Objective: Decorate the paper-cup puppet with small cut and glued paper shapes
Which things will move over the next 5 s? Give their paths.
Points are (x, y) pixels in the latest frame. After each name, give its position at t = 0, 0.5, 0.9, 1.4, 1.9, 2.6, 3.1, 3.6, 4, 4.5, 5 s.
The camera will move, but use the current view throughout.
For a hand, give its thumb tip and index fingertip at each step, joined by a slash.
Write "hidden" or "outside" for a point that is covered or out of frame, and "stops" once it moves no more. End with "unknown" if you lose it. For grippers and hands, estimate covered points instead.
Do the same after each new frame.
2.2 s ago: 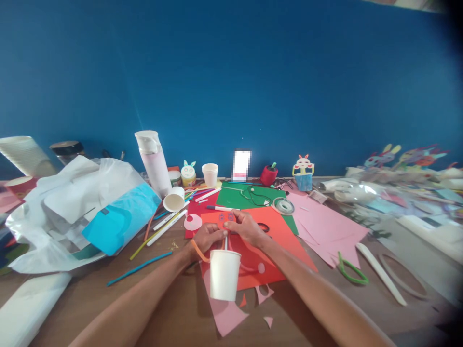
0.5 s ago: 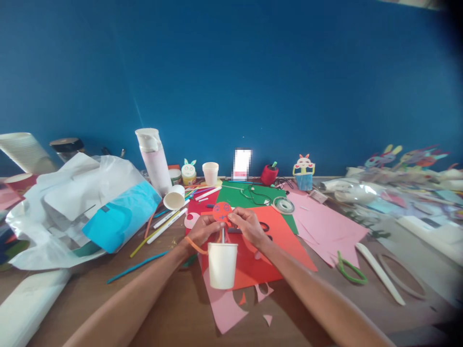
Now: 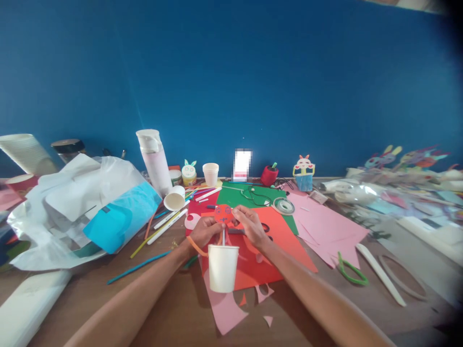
left hand: (226, 226)/(224, 233) (227, 227)/(225, 233) (224, 224)/(225, 229) (220, 219)/(220, 225) (221, 220)/(221, 225) (221, 221)/(222, 226) (223, 222)/(221, 228) (228, 223)/(225, 230) (219, 213)/(219, 223) (222, 216)/(219, 221) (224, 217)/(221, 219)
right hand: (234, 210)/(235, 221) (234, 210)/(235, 222) (237, 207)/(234, 219) (224, 227)/(229, 236) (224, 227)/(230, 235) (223, 228)/(228, 236) (226, 218)/(222, 219) (226, 217)/(225, 219) (227, 217)/(224, 219) (224, 221)/(219, 219) (224, 220)/(220, 218)

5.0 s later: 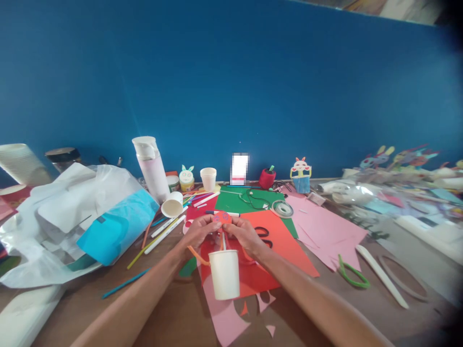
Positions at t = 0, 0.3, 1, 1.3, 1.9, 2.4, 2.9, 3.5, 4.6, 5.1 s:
white paper-cup puppet with red round face and orange arms: (224, 267) (224, 267) (223, 267) (224, 270) (227, 259) (227, 250) (227, 255) (227, 256) (226, 261) (226, 262)
left hand: (222, 223)/(220, 225) (222, 225)/(220, 224) (220, 226)/(218, 226) (222, 227)/(219, 227) (200, 209)/(210, 216) (199, 231)/(207, 231) (211, 235)/(215, 236) (212, 236)/(217, 236) stops
right hand: (223, 226)/(219, 224) (223, 225)/(219, 224) (223, 227)/(224, 232) (222, 230)/(219, 228) (229, 221)/(227, 222) (235, 215)/(234, 220) (228, 220)/(227, 221) (228, 221)/(225, 220) (226, 224)/(223, 223) (225, 224)/(222, 222)

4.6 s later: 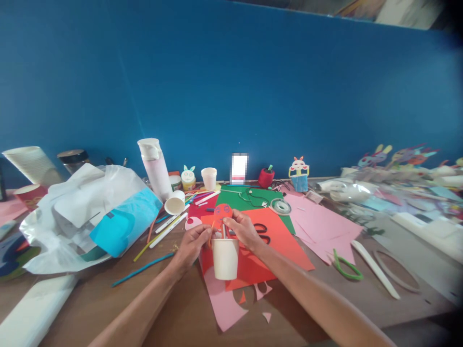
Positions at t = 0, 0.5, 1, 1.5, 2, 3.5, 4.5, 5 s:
white paper-cup puppet with red round face and orange arms: (225, 254) (226, 254) (224, 253) (225, 250) (227, 246) (231, 239) (231, 241) (228, 229)
left hand: (212, 230)/(216, 234) (212, 229)/(217, 234) (211, 230)/(216, 233) (212, 227)/(216, 231) (217, 222)/(220, 230) (224, 215)/(223, 226) (224, 215)/(223, 226) (222, 204)/(220, 215)
right hand: (225, 219)/(223, 218) (225, 220)/(221, 218) (224, 220)/(223, 220) (225, 220)/(223, 220) (227, 216)/(227, 218) (231, 211)/(231, 213) (230, 214)/(230, 215) (227, 204)/(227, 205)

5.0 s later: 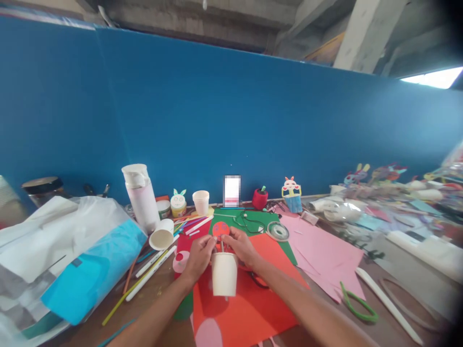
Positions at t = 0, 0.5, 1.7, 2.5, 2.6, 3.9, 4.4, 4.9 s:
left hand: (216, 236)/(215, 249) (219, 233)/(217, 245) (222, 236)/(222, 251) (219, 237)/(217, 248) (219, 237)/(218, 248) (223, 235)/(219, 245) (223, 235)/(221, 241) (220, 234)/(216, 243)

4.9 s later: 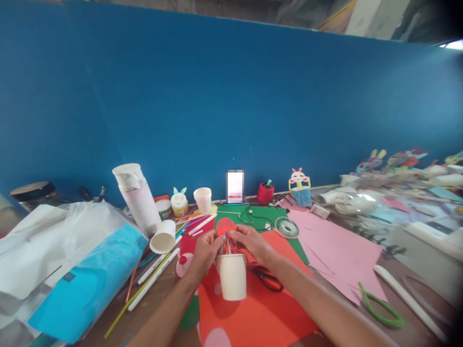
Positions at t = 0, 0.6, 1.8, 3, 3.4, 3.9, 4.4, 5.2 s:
white paper-cup puppet with red round face and orange arms: (232, 270) (232, 271) (227, 261) (228, 264) (228, 265) stops
right hand: (230, 233)/(229, 237) (228, 235)/(230, 238) (240, 227)/(238, 233) (226, 246)/(227, 249) (228, 241)/(230, 250) (226, 245)/(228, 251) stops

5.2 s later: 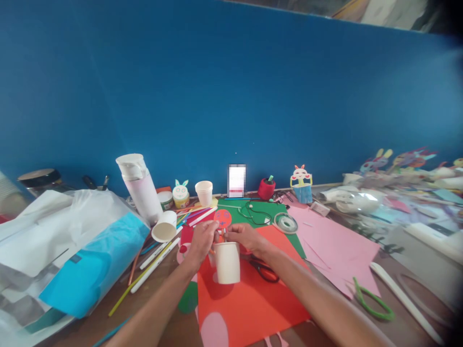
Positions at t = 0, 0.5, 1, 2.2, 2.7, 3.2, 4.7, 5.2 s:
white paper-cup puppet with red round face and orange arms: (227, 257) (230, 249) (231, 244) (228, 249) (230, 254) (230, 255) stops
left hand: (219, 222)/(218, 237) (205, 214)/(215, 220) unknown
right hand: (225, 235)/(226, 239) (229, 230)/(230, 233) (232, 225)/(233, 230) (230, 223)/(229, 228) (233, 218)/(234, 222) stops

